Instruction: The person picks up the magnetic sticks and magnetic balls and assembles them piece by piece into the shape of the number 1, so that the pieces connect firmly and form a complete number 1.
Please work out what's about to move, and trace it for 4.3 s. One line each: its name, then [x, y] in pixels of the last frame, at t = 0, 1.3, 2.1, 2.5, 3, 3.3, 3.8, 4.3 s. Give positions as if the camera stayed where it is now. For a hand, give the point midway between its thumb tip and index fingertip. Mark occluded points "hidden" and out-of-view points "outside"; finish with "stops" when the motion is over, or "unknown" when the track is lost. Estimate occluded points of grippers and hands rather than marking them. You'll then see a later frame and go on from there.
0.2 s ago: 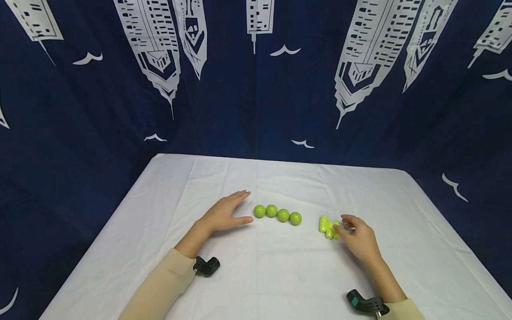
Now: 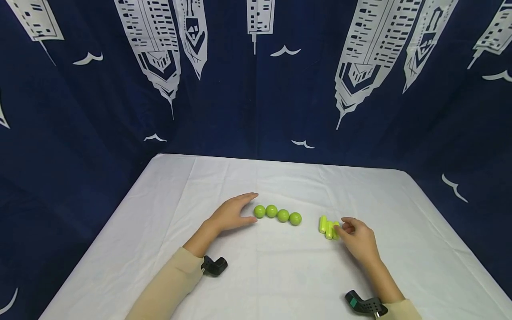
lime magnetic stick: [336, 230] [338, 228] [341, 226] [340, 223] [334, 223] [324, 225] [310, 227] [294, 226]
right hand: [344, 224] [344, 230] [348, 227] [347, 224] [340, 222] [331, 223] [316, 225] [301, 224]

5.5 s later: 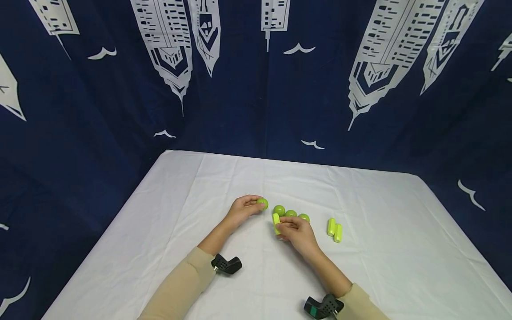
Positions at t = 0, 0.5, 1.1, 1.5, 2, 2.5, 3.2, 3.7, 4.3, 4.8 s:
lime magnetic stick: [277, 224] [266, 222] [265, 221] [265, 221] [265, 221] [265, 221] [265, 220] stops
left hand: [269, 202] [269, 202] [269, 202] [269, 202] [269, 202] [270, 203] [269, 203] [269, 202] [268, 201] [273, 213]
right hand: [282, 223] [273, 221] stops

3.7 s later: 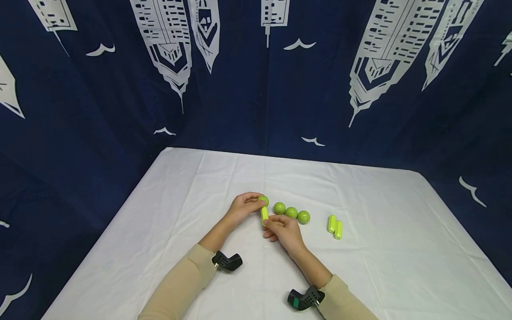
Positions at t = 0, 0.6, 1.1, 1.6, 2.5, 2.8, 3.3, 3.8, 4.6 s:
green magnetic ball: [263, 201] [265, 201] [266, 200] [266, 200] [255, 190] stops
lime magnetic stick: [265, 216] [266, 215] [268, 214] [267, 211] [258, 203] stops
left hand: [270, 200] [269, 198] [273, 211] [275, 215] [266, 205] stops
right hand: [271, 220] [273, 220] [273, 218] [273, 218] [272, 220] [272, 220] [278, 209] [287, 198] [283, 206]

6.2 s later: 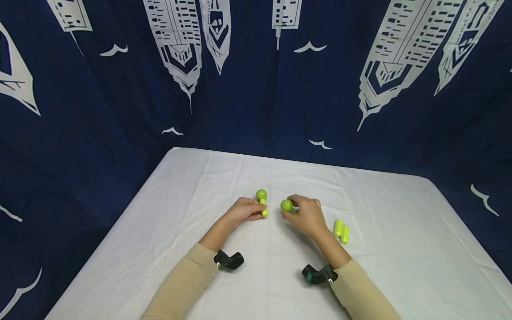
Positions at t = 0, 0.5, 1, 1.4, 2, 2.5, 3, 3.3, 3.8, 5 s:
green magnetic ball: [286, 205] [286, 206] [281, 211] [277, 216] [271, 219] [268, 224] [269, 222] [268, 223] [267, 222] [267, 218]
right hand: [290, 206] [288, 207] [284, 212] [279, 217] [274, 221] [272, 224] [272, 223] stops

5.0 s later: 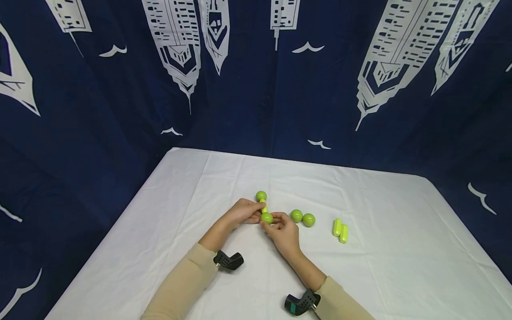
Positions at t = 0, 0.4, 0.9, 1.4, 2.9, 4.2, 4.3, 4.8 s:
green magnetic ball: [261, 196] [261, 196] [261, 196] [261, 195] [257, 187] stops
lime magnetic stick: [264, 207] [264, 207] [263, 205] [264, 205] [258, 197] stops
green magnetic ball: [266, 218] [266, 218] [268, 219] [268, 217] [261, 208] stops
left hand: [270, 209] [270, 210] [276, 219] [275, 216] [269, 207] stops
right hand: [271, 220] [271, 219] [271, 219] [271, 218] [271, 217] [320, 213] [325, 213] [350, 213]

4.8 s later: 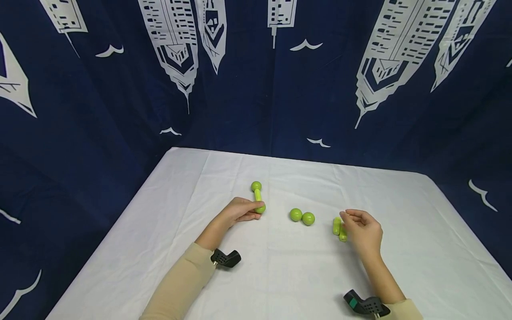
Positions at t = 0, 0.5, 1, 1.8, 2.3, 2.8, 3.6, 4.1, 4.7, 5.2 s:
lime magnetic stick: [342, 233] [342, 233] [342, 233] [348, 229] [351, 226] [350, 224] [338, 225] [328, 228] [312, 231] [298, 228]
right hand: [349, 212] [355, 219] [352, 226] [355, 229] [358, 226] [358, 221] [346, 219] [336, 222] [319, 225] [304, 222]

